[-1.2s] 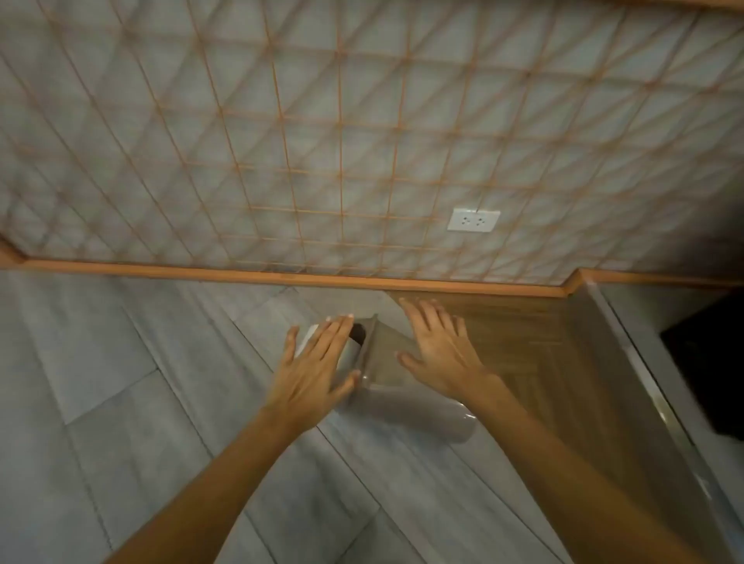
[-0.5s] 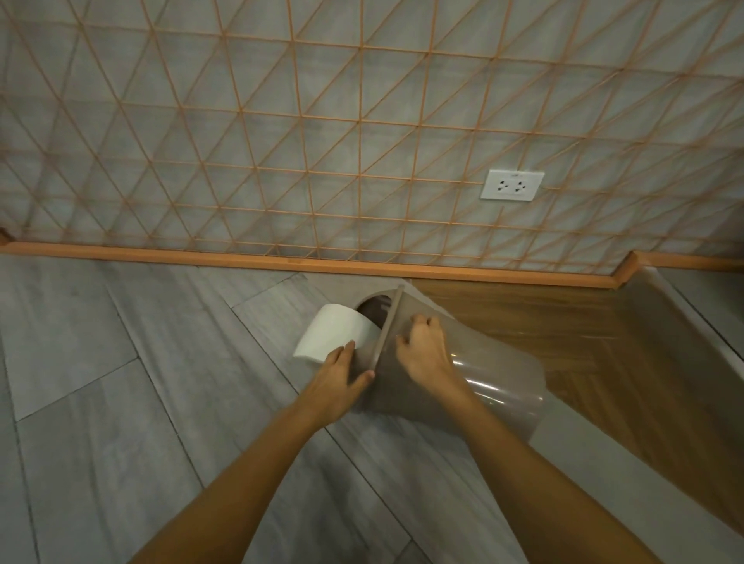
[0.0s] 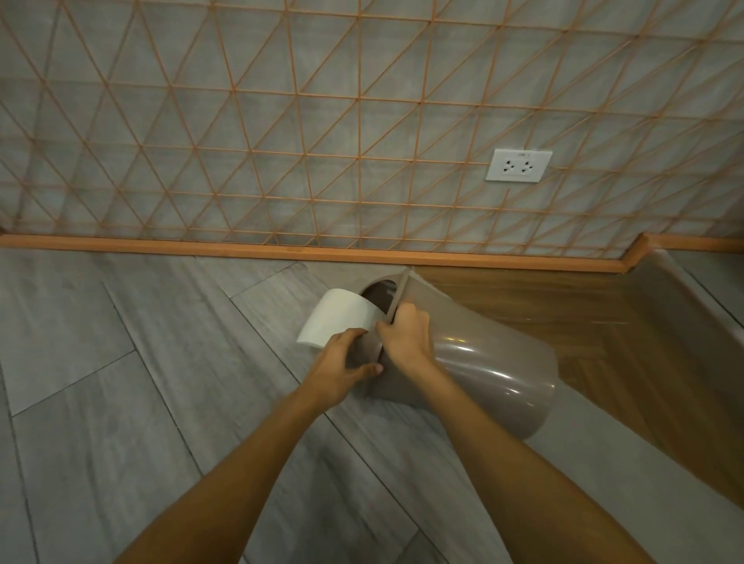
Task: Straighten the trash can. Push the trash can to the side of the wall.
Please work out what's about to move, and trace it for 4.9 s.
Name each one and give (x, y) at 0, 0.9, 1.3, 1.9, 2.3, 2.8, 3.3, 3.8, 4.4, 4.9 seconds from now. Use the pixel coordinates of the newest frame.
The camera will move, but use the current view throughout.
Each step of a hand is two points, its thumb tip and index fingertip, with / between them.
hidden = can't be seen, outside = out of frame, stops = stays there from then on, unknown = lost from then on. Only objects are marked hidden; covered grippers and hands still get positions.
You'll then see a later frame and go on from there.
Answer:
brown trash can with white swing lid: (442, 355) (409, 329) (433, 317) (457, 313) (468, 314) (466, 313) (457, 325) (453, 312) (435, 256) (428, 239)
left hand: (383, 368)/(365, 338) (332, 275)/(313, 284) (383, 243)/(364, 238) (452, 238)/(442, 218) (448, 233)/(428, 198) (398, 308)/(385, 294) (423, 316)/(359, 280) (440, 342)/(382, 285) (424, 260)/(377, 231) (423, 236)/(381, 215)
right hand: (382, 320)/(395, 312) (426, 274)/(424, 268) (468, 305)/(483, 290) (453, 349)/(462, 334) (475, 354)/(468, 369) (546, 288)/(523, 291) (515, 315)/(534, 280) (476, 344)/(523, 266) (453, 267)/(491, 200) (446, 240)/(485, 185)

